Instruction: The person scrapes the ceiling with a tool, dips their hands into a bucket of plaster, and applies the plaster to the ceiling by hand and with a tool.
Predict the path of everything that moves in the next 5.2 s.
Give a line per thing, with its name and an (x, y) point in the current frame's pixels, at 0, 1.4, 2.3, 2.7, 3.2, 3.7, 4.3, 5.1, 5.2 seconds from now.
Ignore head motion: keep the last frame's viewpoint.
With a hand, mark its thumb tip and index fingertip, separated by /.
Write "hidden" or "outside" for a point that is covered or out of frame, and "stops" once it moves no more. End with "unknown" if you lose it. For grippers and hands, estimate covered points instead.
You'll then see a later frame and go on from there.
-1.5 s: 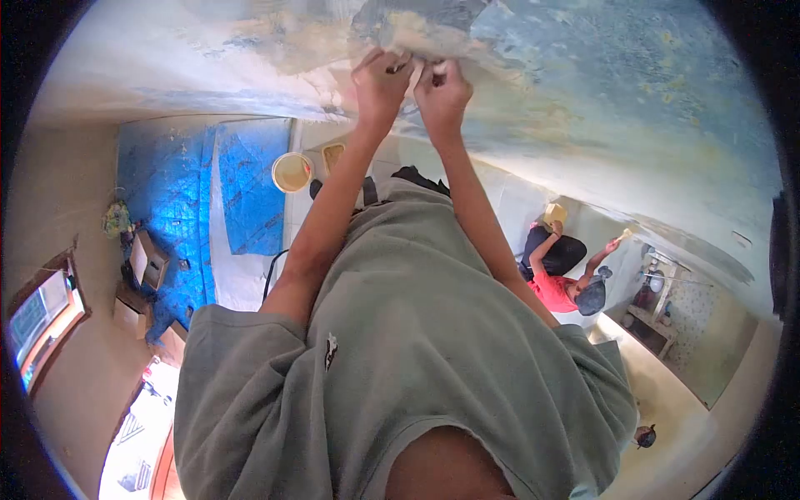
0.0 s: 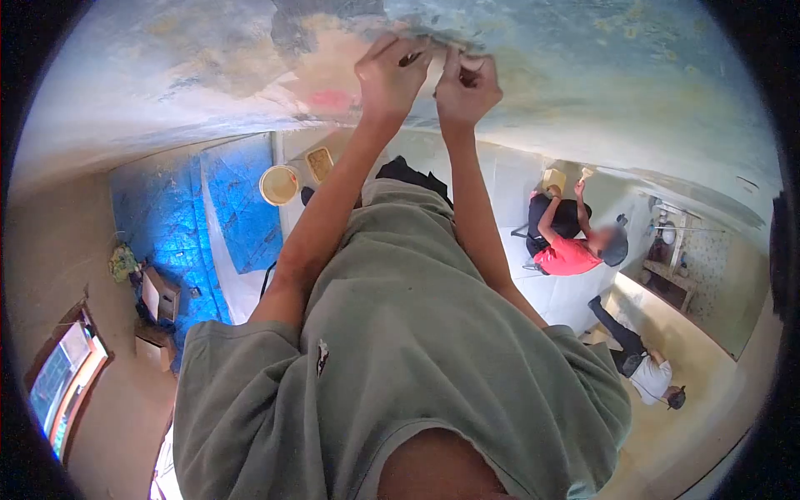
small flat metal scraper: (438, 46) (444, 38) (419, 50) (444, 40) (450, 64) (467, 50) (467, 56) (479, 55) (470, 62)
left hand: (427, 51)/(420, 49) (430, 50)/(422, 53) (406, 64)/(397, 62) (429, 52)/(415, 53) (440, 63)/(429, 62) (445, 60)/(438, 56) (456, 55)/(440, 56) (465, 65)/(454, 65) (454, 67)/(445, 64)
right hand: (448, 52)/(456, 67) (452, 44)/(459, 64) (430, 64)/(437, 73) (454, 55)/(460, 67) (458, 67)/(469, 83) (477, 57)/(485, 75) (478, 62)/(487, 81) (487, 68)/(497, 83) (477, 71)/(489, 85)

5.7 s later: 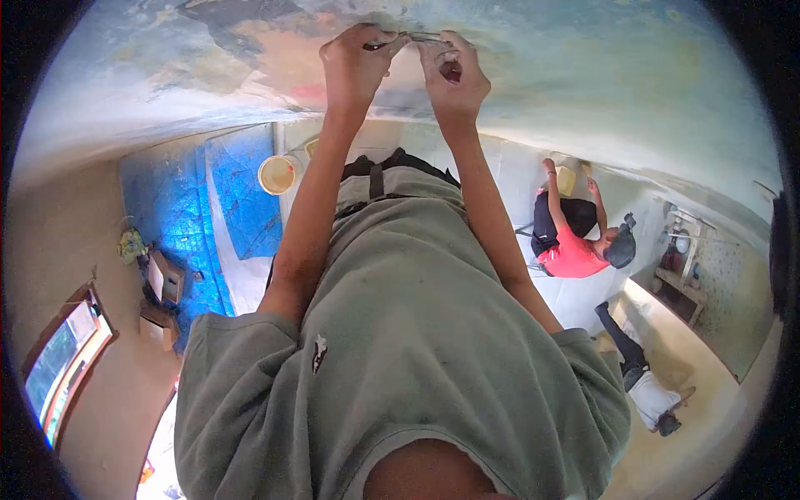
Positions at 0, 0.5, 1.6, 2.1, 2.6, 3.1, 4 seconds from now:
small flat metal scraper: (418, 39) (406, 37) (415, 30) (410, 40) (411, 27) (406, 37) (396, 19)
left hand: (403, 41)/(388, 39) (396, 41)/(383, 40) (402, 36)/(394, 33) (402, 40)/(391, 45) (396, 36)/(383, 35) (396, 36)/(383, 44) (382, 28)/(372, 27)
right hand: (422, 50)/(443, 39) (430, 45)/(435, 47) (440, 47)/(439, 44) (430, 53)/(429, 49) (429, 47)/(429, 43) (420, 51)/(422, 43) (415, 36)/(418, 40)

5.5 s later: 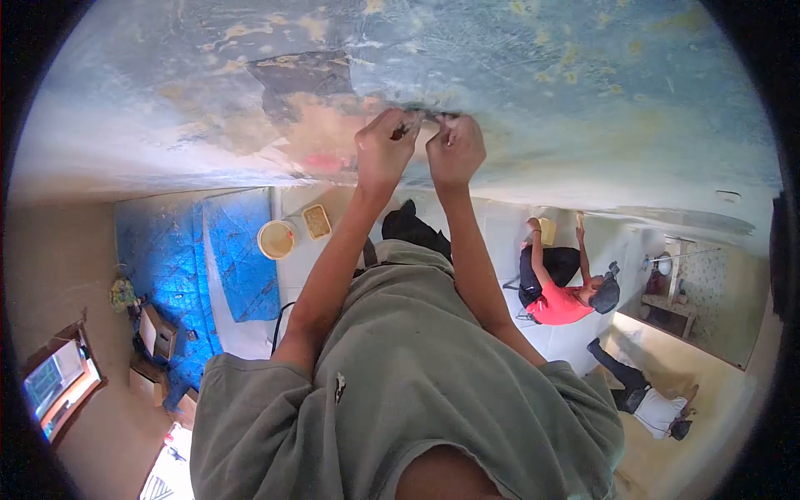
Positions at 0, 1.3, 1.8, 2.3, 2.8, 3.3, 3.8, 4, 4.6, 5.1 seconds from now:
small flat metal scraper: (429, 115) (422, 112) (418, 123) (414, 128) (424, 111) (363, 151) (426, 203) (425, 212) (393, 208) (387, 199)
left hand: (418, 118)/(407, 120) (416, 113)/(404, 115) (409, 124)/(399, 126) (406, 127)/(399, 126) (415, 118)/(406, 115) (362, 155)/(353, 164) (420, 213)/(415, 221) (426, 230)/(423, 234) (383, 227)/(376, 226) (369, 210)/(370, 215)
right hand: (446, 126)/(450, 130) (435, 125)/(440, 124) (435, 129)/(436, 129) (431, 133)/(434, 130) (438, 119)/(442, 119) (418, 160)/(425, 161) (419, 208)/(420, 211) (427, 219)/(426, 216) (379, 215)/(387, 209) (379, 207)/(380, 192)

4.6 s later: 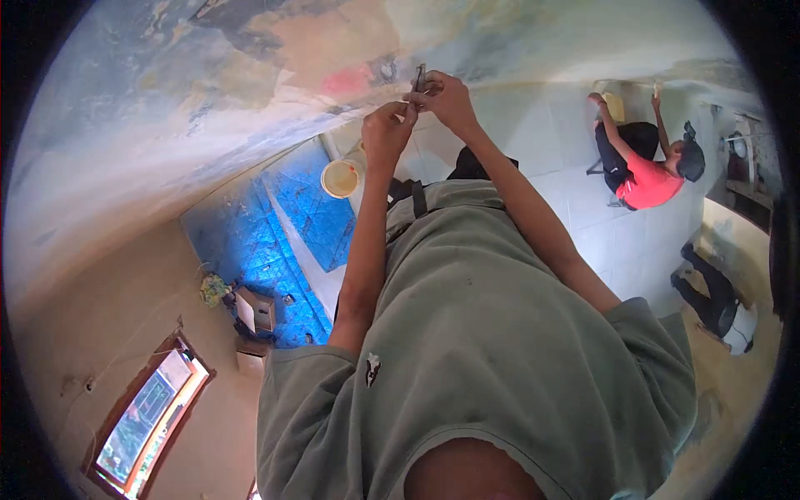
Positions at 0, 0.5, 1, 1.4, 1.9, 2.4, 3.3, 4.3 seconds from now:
small flat metal scraper: (418, 85) (407, 78) (403, 82) (403, 98) (371, 117) (368, 130) (375, 136) (453, 33)
left hand: (413, 105)/(407, 109) (392, 95)/(397, 101) (404, 100)/(402, 103) (402, 109)/(408, 115) (364, 125)/(370, 132) (353, 123)/(358, 118) (368, 129)/(366, 133) (399, 74)/(398, 67)
right hand: (406, 97)/(414, 91) (400, 87)/(397, 75) (403, 93)/(407, 78) (402, 99)/(406, 88) (382, 124)/(372, 116) (372, 138)/(371, 129) (381, 145)/(374, 134) (453, 39)/(451, 30)

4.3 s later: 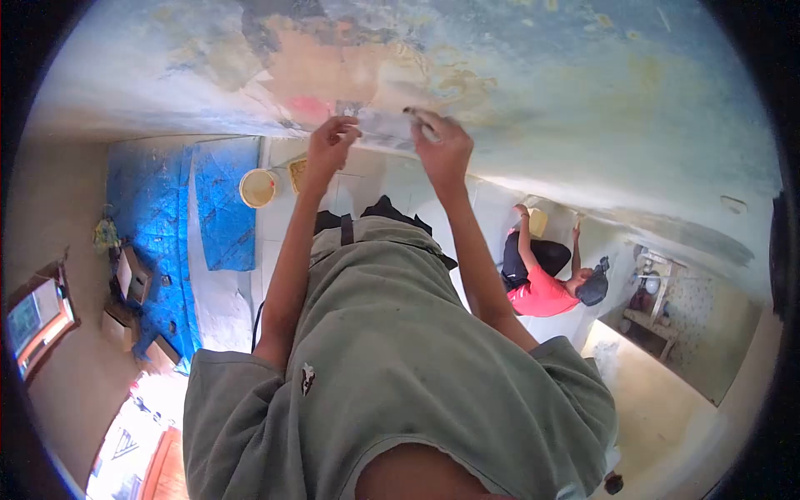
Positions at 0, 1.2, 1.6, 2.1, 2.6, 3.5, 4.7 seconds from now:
small flat metal scraper: (421, 120) (401, 58) (395, 55) (392, 69) (397, 51) (404, 57) (400, 57)
left hand: (355, 132)/(357, 124) (250, 112)/(256, 107) (393, 56)/(386, 55) (382, 63)/(377, 64) (395, 58)/(387, 54) (405, 52)/(399, 62) (399, 60)/(395, 67)
right hand: (418, 125)/(421, 117) (407, 69)/(401, 56) (399, 79)/(398, 61) (399, 75)/(415, 72) (408, 63)/(408, 52) (403, 72)/(417, 60) (402, 74)/(412, 68)

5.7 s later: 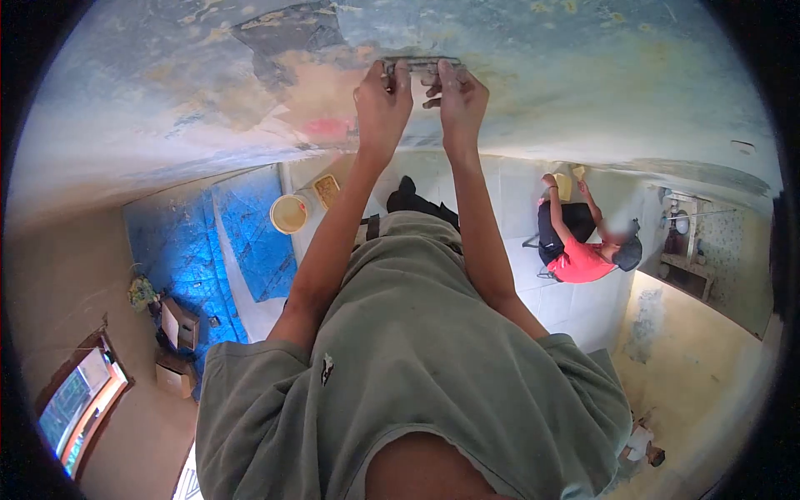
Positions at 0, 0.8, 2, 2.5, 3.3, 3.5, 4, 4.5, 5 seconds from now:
small flat metal scraper: (421, 64) (415, 74) (381, 75) (354, 44) (328, 84) (316, 66) (323, 81) (322, 66) (315, 43)
left hand: (403, 65)/(398, 73) (399, 70)/(396, 83) (360, 70)/(363, 85) (332, 44)/(337, 55) (308, 82)/(311, 90) (295, 65)/(298, 72) (303, 77)/(304, 86) (307, 70)/(306, 74) (302, 53)/(302, 64)
right hand: (441, 62)/(430, 70) (428, 70)/(422, 81) (391, 70)/(389, 79) (370, 45)/(367, 57) (337, 74)/(342, 86) (328, 59)/(329, 79) (336, 68)/(335, 85) (337, 60)/(335, 72) (338, 40)/(332, 55)

